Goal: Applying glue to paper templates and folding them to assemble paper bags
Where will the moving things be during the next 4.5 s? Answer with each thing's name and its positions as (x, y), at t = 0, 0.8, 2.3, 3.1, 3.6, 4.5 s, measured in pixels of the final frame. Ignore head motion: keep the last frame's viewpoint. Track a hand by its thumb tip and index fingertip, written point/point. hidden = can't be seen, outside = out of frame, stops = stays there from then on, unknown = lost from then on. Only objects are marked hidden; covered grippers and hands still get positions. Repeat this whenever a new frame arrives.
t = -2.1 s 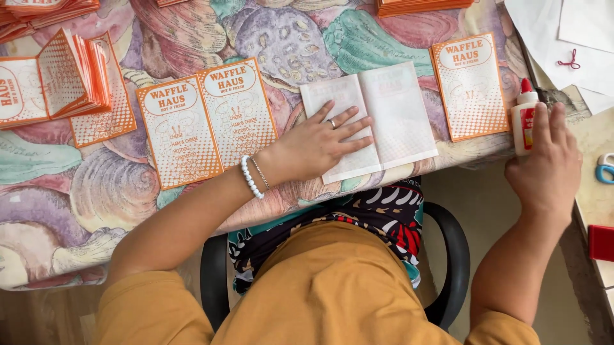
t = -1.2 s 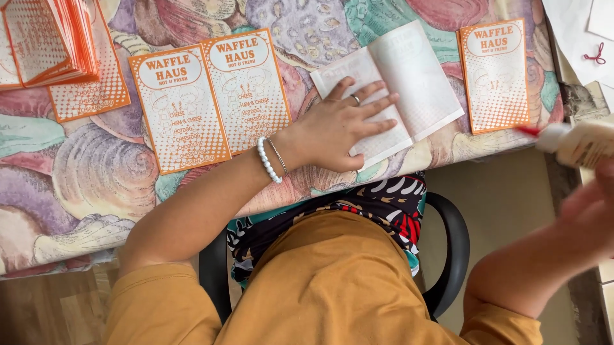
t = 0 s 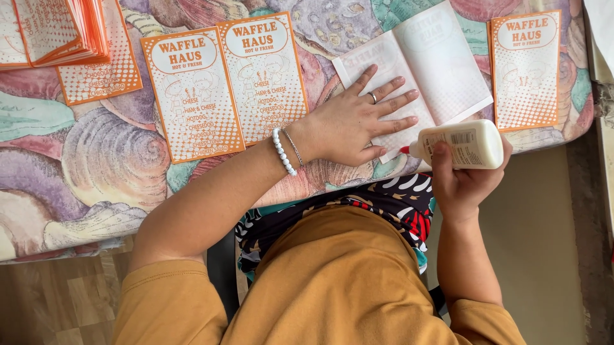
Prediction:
white glue bottle with red nozzle: (457, 146) (452, 153) (476, 150) (468, 150) (491, 144) (498, 141)
right hand: (441, 146)/(482, 136) (436, 152)/(481, 140) (469, 141)/(509, 141) (456, 147)/(497, 146) (482, 137)/(522, 138) (497, 133)/(545, 135)

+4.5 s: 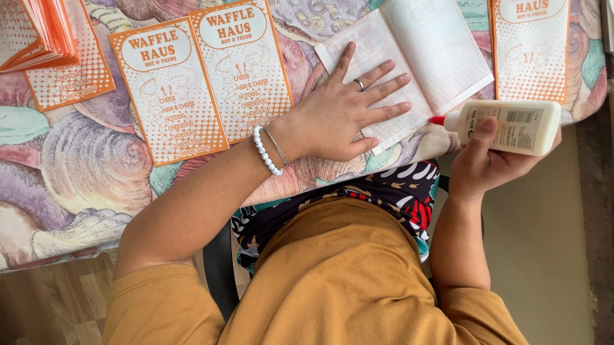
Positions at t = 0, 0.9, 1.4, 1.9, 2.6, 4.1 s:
white glue bottle with red nozzle: (501, 127) (566, 161) (474, 143) (424, 139) (418, 144) (441, 142)
orange and white Waffle Haus paper bag template: (407, 65) (403, 64) (392, 62) (381, 56) stops
left hand: (375, 144)/(409, 107) (366, 104)/(399, 100) (376, 132)/(387, 105) (353, 139)/(378, 108) stops
right hand: (500, 118)/(553, 119) (565, 158)/(611, 159) (443, 137)/(500, 128) (406, 133)/(455, 120) (397, 140)/(447, 131) (420, 136)/(481, 135)

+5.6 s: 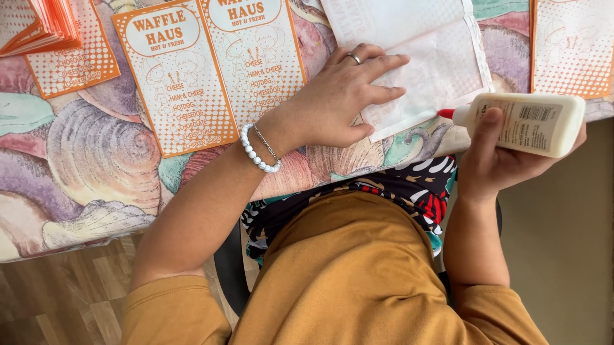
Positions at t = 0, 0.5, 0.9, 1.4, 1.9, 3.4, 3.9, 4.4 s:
white glue bottle with red nozzle: (520, 123) (528, 119) (558, 104) (585, 102) outside outside stops
orange and white Waffle Haus paper bag template: (408, 42) (408, 44) (406, 42) (417, 45) (432, 49) (507, 150) (505, 201) (491, 210)
left hand: (366, 126)/(403, 94) (366, 128)/(402, 94) (372, 131)/(404, 95) (373, 128)/(404, 98) (388, 93)/(418, 61) (465, 167)/(455, 146) (496, 181)/(492, 161) (476, 184)/(475, 169)
right hand: (505, 106)/(576, 111) (510, 105)/(583, 115) (541, 92)/outside (570, 87)/outside outside (582, 219)/outside (537, 180)/outside (546, 186)/outside

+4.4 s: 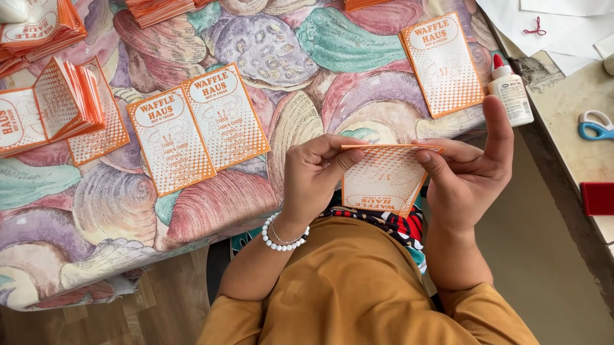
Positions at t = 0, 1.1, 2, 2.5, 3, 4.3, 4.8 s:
orange and white Waffle Haus paper bag template: (386, 174) (369, 167) (356, 168) (367, 153) (362, 150) (364, 118) (352, 131)
left hand: (362, 153)/(362, 145) (353, 145)/(356, 138) (317, 140)/(297, 106) (309, 130)/(308, 129) (298, 131)/(295, 128) (385, 156)/(353, 146) (370, 153)/(348, 138)
right hand: (420, 151)/(491, 106) (378, 155)/(392, 129) (383, 156)/(425, 92) (411, 163)/(452, 111) (429, 151)/(459, 105) (401, 159)/(436, 162) (398, 150)/(431, 128)

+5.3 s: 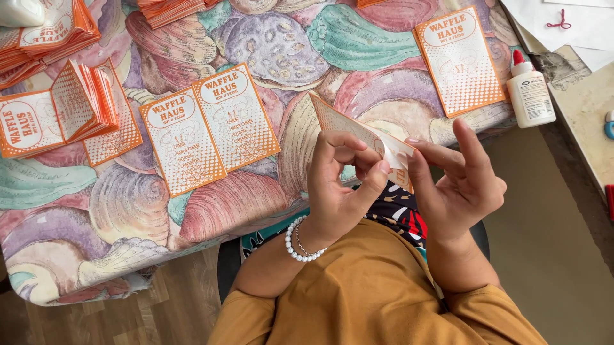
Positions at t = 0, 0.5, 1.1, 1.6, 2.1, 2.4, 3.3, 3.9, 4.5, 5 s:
orange and white Waffle Haus paper bag template: (363, 140) (363, 153) (372, 153) (376, 155) (378, 155) (380, 152) (386, 155) (359, 143) (357, 139) (358, 138)
left hand: (384, 163)/(361, 152) (313, 144)/(285, 98) (332, 144)/(313, 123) (325, 144)/(306, 118) (326, 143)/(310, 119) (330, 144)/(318, 122) (327, 142)/(321, 126) (316, 135)/(323, 118) (357, 161)/(345, 130) (352, 159)/(345, 129)
right hand: (415, 151)/(461, 125) (434, 148)/(483, 111) (421, 140)/(488, 89) (427, 134)/(503, 83) (430, 133)/(498, 83) (436, 135)/(504, 81) (440, 130)/(515, 79) (396, 106)/(397, 88) (367, 137)/(355, 111) (409, 114)/(400, 95)

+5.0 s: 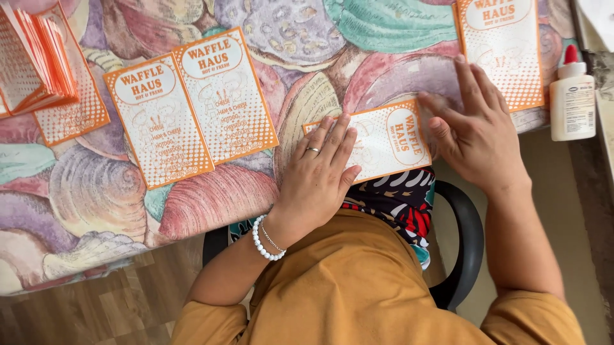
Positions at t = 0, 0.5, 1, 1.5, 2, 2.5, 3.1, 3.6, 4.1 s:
orange and white Waffle Haus paper bag template: (369, 144) (374, 156) (389, 166) (400, 184) (408, 200) (405, 236) (410, 250) (413, 253) (405, 232)
left hand: (360, 167)/(356, 130) (364, 168)/(364, 130) (382, 161)/(375, 133) (386, 171)/(384, 164) (389, 185)/(391, 172) (420, 267)/(452, 211) (422, 267)/(449, 228) (421, 265)/(442, 226) (407, 224)/(402, 220)
right hand: (434, 122)/(425, 95) (408, 154)/(429, 129) (450, 159)/(476, 142) (434, 185)/(494, 122) (441, 193)/(498, 124) (427, 224)/(469, 164) (422, 244)/(453, 203) (422, 246)/(458, 206) (421, 229)/(458, 201)

